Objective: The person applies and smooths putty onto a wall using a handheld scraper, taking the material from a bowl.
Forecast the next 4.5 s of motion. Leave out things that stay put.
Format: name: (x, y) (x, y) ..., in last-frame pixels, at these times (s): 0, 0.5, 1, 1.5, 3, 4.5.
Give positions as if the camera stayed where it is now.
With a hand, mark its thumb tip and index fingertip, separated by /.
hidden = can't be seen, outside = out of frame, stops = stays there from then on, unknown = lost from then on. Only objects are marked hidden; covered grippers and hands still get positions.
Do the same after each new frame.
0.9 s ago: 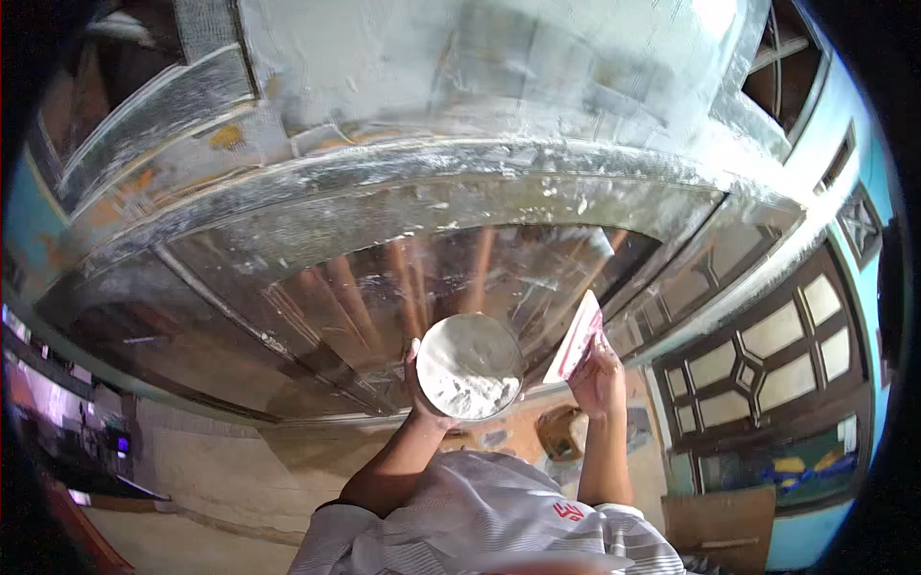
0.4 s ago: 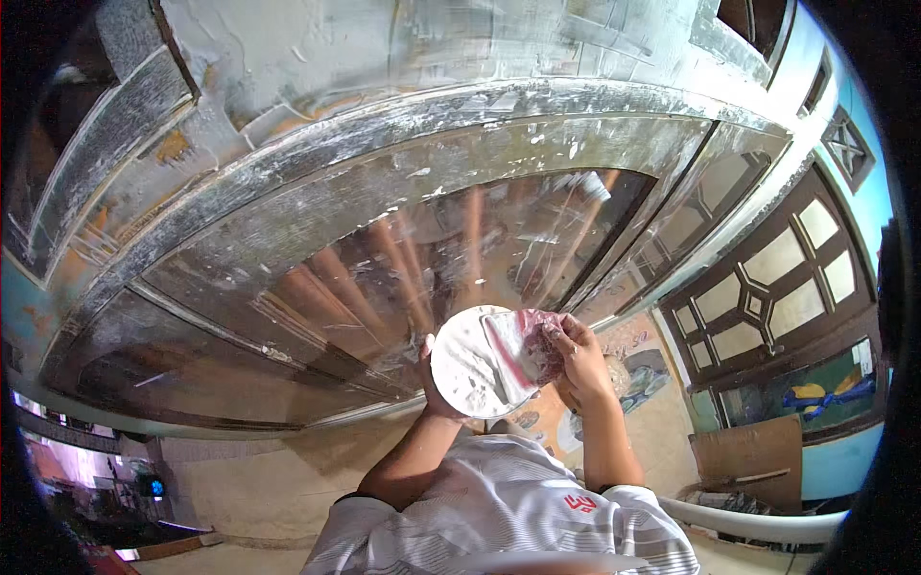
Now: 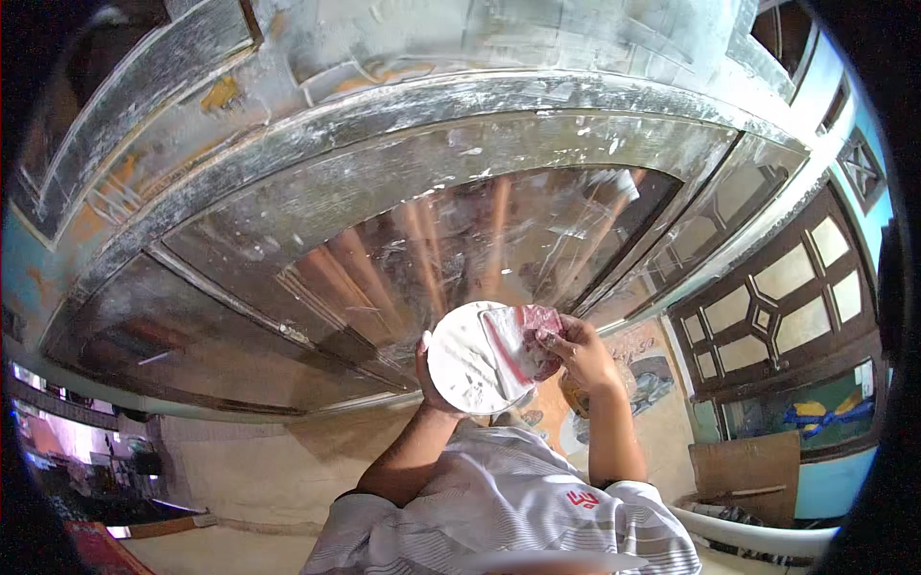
round bowl of white putty: (482, 358) (472, 356) (473, 354) (471, 359) (448, 354) (424, 328)
red plastic putty scraper: (521, 342) (505, 333) (507, 322) (498, 320) (469, 293) (371, 35)
left hand: (415, 333)/(476, 310) (409, 336)/(459, 310) (409, 335)/(461, 310) (408, 337)/(458, 310) (381, 337)/(436, 302) (339, 328)/(400, 281)
right hand: (542, 335)/(533, 321) (524, 331)/(518, 314) (526, 319)/(506, 293) (503, 311)/(495, 290) (489, 282)/(459, 240) outside

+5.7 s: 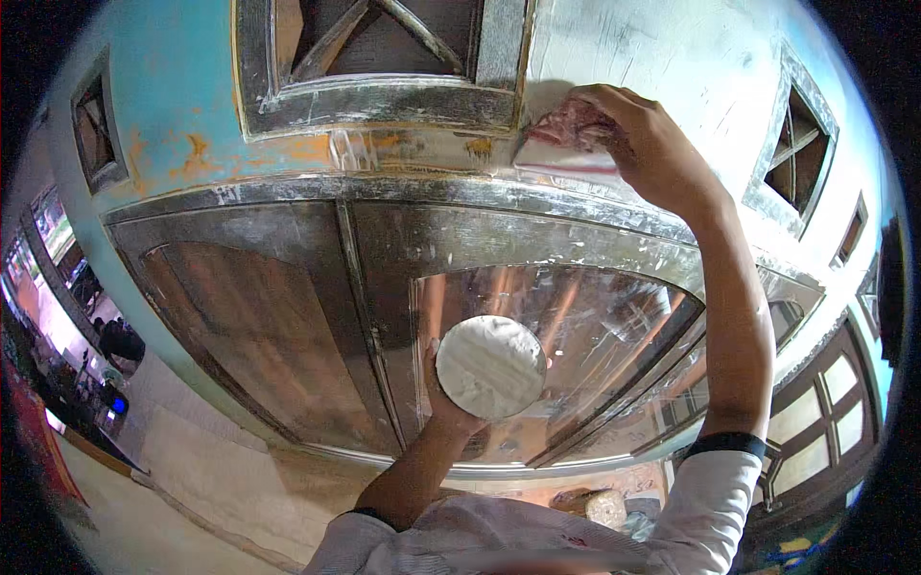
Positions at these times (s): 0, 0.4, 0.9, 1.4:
red plastic putty scraper: (570, 139) (566, 153) (581, 111) (608, 49)
right hand: (611, 107)/(586, 77) (607, 120)/(585, 91) (614, 82)/(597, 57) (634, 52)/(612, 23)

